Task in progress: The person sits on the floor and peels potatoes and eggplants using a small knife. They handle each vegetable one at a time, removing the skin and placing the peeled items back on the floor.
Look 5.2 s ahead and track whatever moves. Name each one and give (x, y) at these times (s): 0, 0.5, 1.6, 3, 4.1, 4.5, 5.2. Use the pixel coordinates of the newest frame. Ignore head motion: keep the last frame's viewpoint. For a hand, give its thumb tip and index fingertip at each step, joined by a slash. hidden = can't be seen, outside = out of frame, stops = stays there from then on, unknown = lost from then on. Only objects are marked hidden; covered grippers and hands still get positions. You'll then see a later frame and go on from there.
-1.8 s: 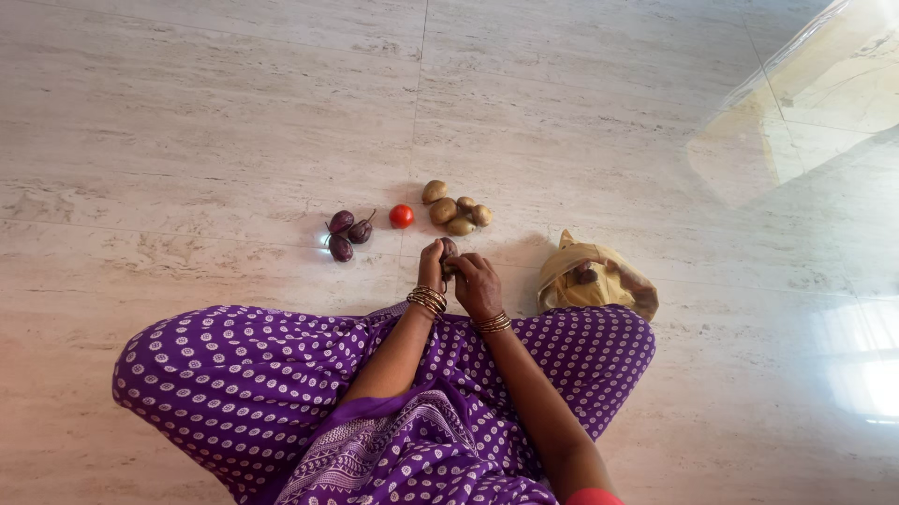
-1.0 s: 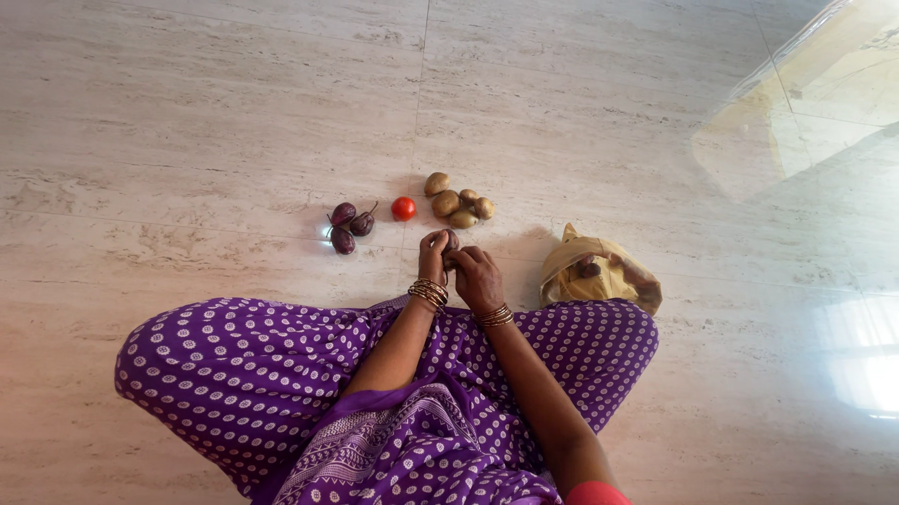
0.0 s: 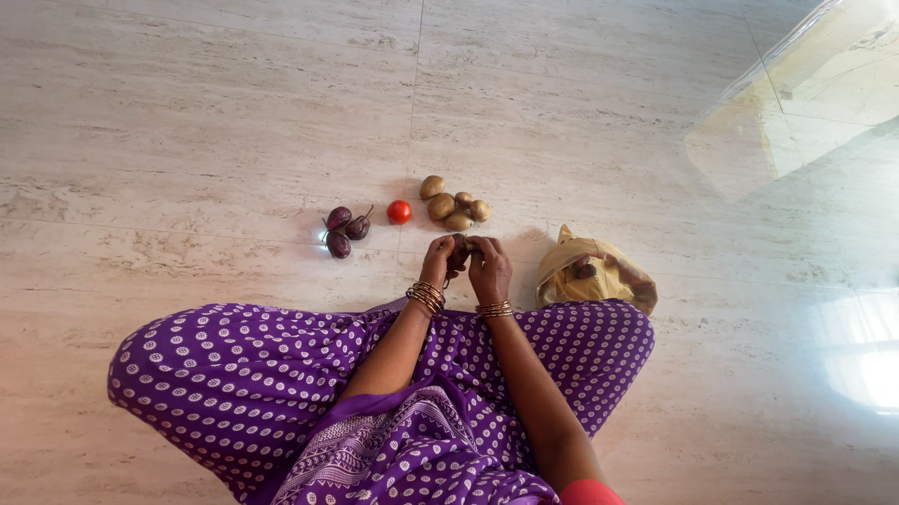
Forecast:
small dark peeling tool: (468, 245) (455, 257) (450, 257) (458, 253) (448, 264) (460, 252) (454, 259)
right hand: (476, 249)/(470, 240) (466, 261)/(458, 250) (461, 264)/(452, 255) (468, 258)/(459, 247) (460, 270)/(450, 258) (468, 260)/(461, 247) (464, 263)/(456, 253)

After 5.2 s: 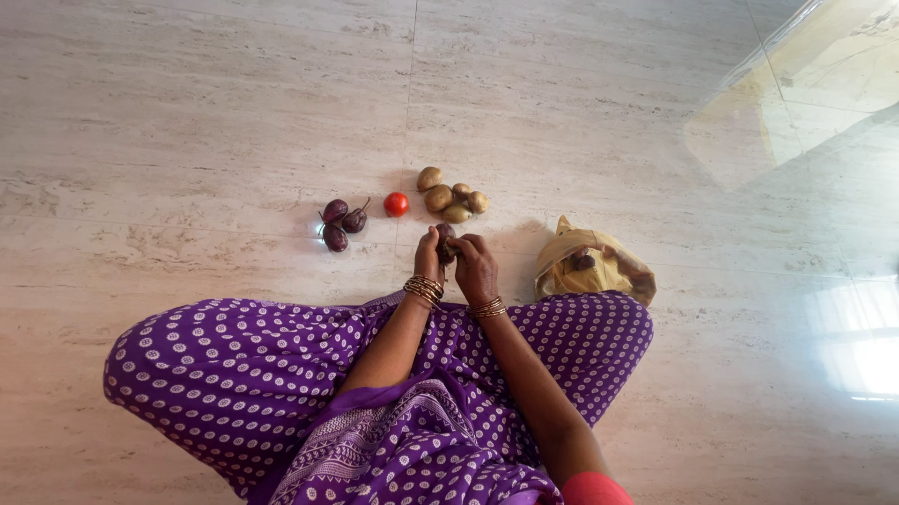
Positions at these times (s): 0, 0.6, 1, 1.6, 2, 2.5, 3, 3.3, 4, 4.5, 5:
small dark peeling tool: (451, 247) (452, 246) (454, 244) (457, 244) (455, 246) (460, 239) (466, 237) (463, 238) (448, 251) (442, 256) (452, 238)
right hand: (461, 251)/(453, 240) (462, 249)/(455, 240) (464, 248)/(456, 239) (468, 248)/(458, 239) (468, 249)/(457, 239) (470, 242)/(461, 231) (472, 237)/(465, 227) (469, 239)/(464, 230) (457, 256)/(448, 246) (453, 262)/(442, 250) (459, 237)/(455, 230)

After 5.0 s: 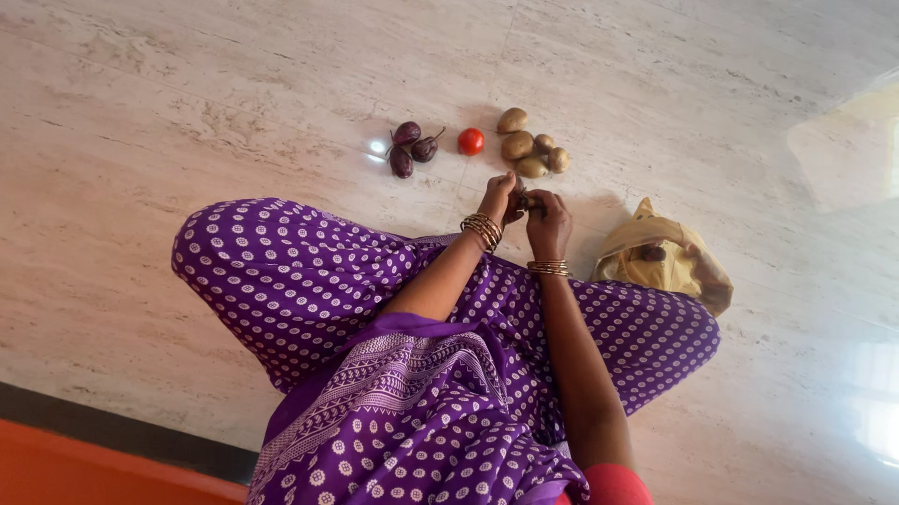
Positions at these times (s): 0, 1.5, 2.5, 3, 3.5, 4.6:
small purple eggplant: (515, 194) (398, 142) stops
large potato: hidden hidden hidden (638, 278) (532, 194) (516, 192)
small dark peeling tool: (525, 201) (531, 236) (534, 246) (540, 236) (566, 204) (528, 187)
left hand: (511, 174)/(517, 190) (489, 147)/(486, 120) (655, 303)/(667, 295) (650, 290)/(666, 273) (527, 159)/(542, 166) (510, 162)/(522, 163)
right hand: (534, 202)/(531, 193) (537, 241)/(530, 233) (541, 254)/(532, 243) (547, 236)/(548, 228) (570, 211)/(573, 199) (536, 196)/(531, 180)

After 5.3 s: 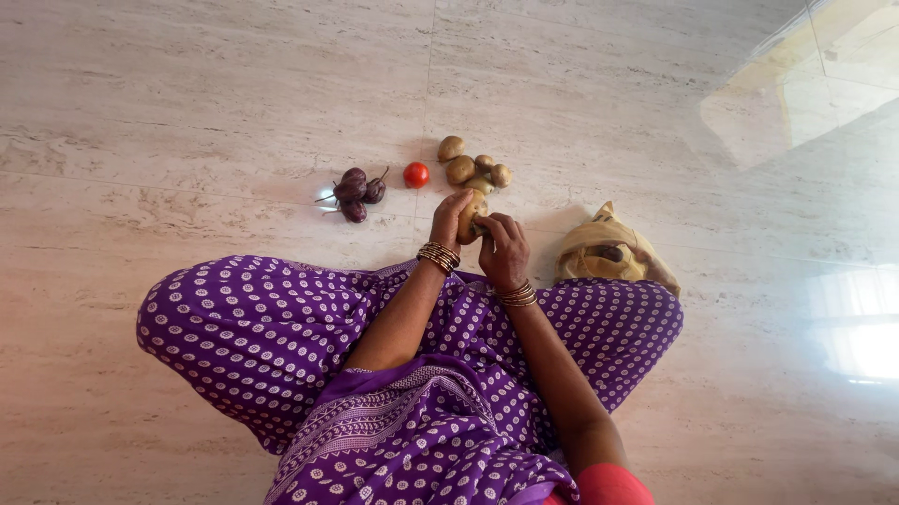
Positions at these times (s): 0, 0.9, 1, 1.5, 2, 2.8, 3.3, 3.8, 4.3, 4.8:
left hand: (466, 191)/(473, 191) (464, 195)/(468, 200) (460, 193)/(468, 198) (458, 194)/(470, 199) (454, 195)/(466, 199) (458, 194)/(471, 205) (461, 195)/(475, 206) (457, 194)/(471, 201) (468, 197)/(481, 210) (459, 192)/(475, 202)

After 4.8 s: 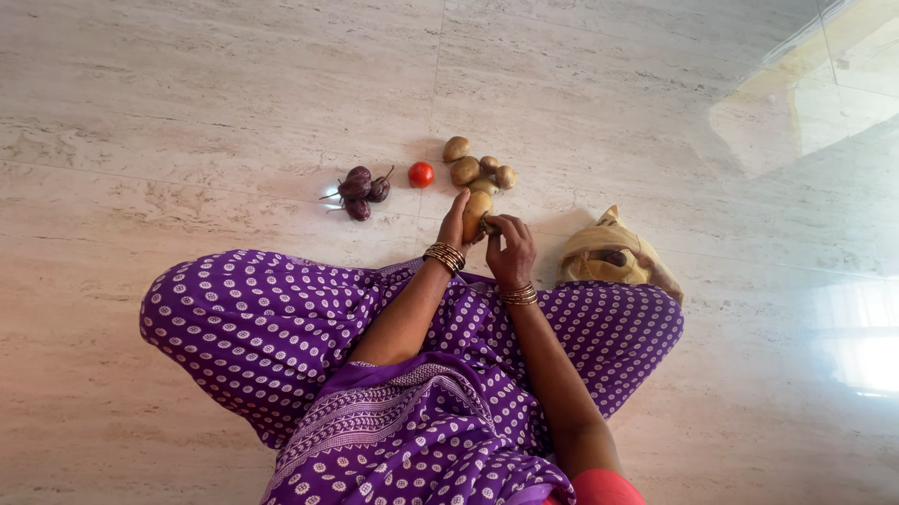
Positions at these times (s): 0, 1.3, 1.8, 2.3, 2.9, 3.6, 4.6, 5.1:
small dark peeling tool: (486, 226) (504, 217) (499, 216) (471, 231) (469, 235) (491, 223) (472, 232) (478, 231)
right hand: (495, 227)/(490, 215) (513, 218)/(508, 208) (509, 220)/(504, 207) (483, 238)/(473, 223) (483, 240)/(471, 226) (497, 228)/(492, 215) (483, 238)/(474, 225) (489, 233)/(483, 222)

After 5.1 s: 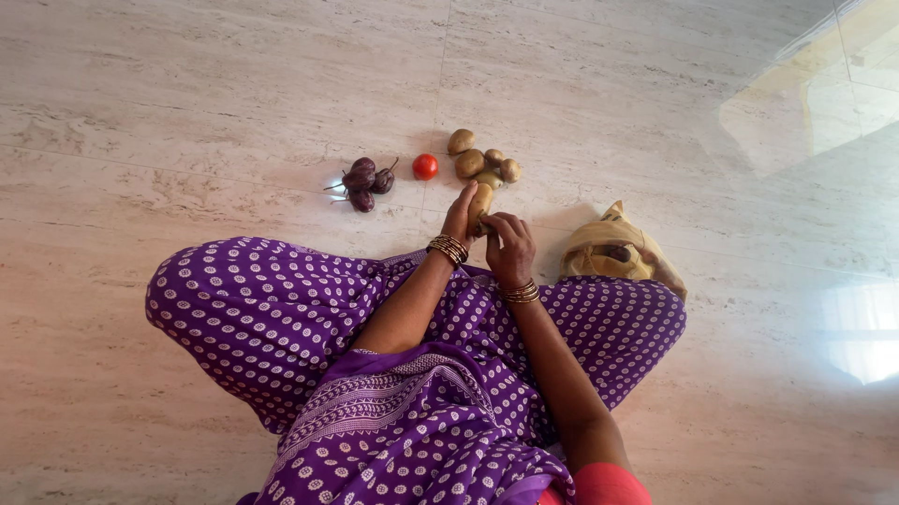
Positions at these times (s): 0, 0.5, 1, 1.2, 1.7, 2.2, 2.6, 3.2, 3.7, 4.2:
small dark peeling tool: (482, 226) (493, 218) (493, 217) (492, 216) (494, 217) (491, 219) (487, 219) (508, 213) (487, 219) (493, 223)
right hand: (493, 228)/(487, 217) (500, 221)/(497, 210) (501, 219)/(499, 207) (501, 221)/(495, 209) (502, 222)/(496, 209) (498, 223)/(492, 211) (494, 227)/(489, 212) (513, 214)/(510, 202) (496, 223)/(490, 212) (499, 225)/(495, 214)

